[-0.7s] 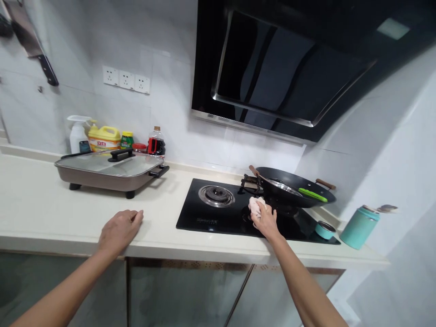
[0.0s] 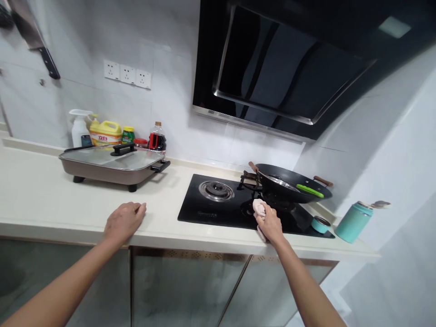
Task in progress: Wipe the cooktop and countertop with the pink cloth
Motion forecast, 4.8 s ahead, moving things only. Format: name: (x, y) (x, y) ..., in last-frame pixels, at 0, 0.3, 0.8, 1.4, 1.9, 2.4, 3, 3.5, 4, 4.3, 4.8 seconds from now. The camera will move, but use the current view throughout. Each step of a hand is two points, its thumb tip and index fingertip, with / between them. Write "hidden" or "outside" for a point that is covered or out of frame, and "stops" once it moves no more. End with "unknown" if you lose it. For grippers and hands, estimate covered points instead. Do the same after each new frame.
pink cloth: (260, 211) (254, 213) (249, 223) (281, 224) (233, 220) (203, 234) (211, 292) (217, 291) (200, 284) (212, 294) (220, 308)
right hand: (260, 215)/(262, 204) (252, 222)/(252, 209) (253, 226)/(253, 212) (281, 226)/(283, 219) (231, 227)/(233, 217) (203, 249)/(203, 233) (212, 313)/(217, 278) (233, 281)/(229, 281) (225, 295)/(225, 292) (223, 288)/(223, 260) (228, 267)/(232, 281)

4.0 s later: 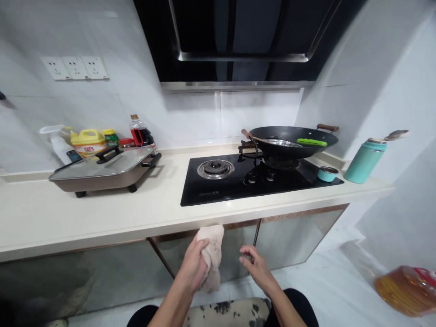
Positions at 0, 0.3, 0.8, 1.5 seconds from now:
pink cloth: (212, 254) (224, 259) (232, 269) (234, 249)
left hand: (212, 238)/(212, 226) (226, 245)/(226, 241) (230, 256)/(229, 249) (194, 250)/(197, 251)
right hand: (240, 256)/(241, 252) (233, 253)/(231, 230) (233, 236)/(240, 246) (261, 212)/(265, 219)

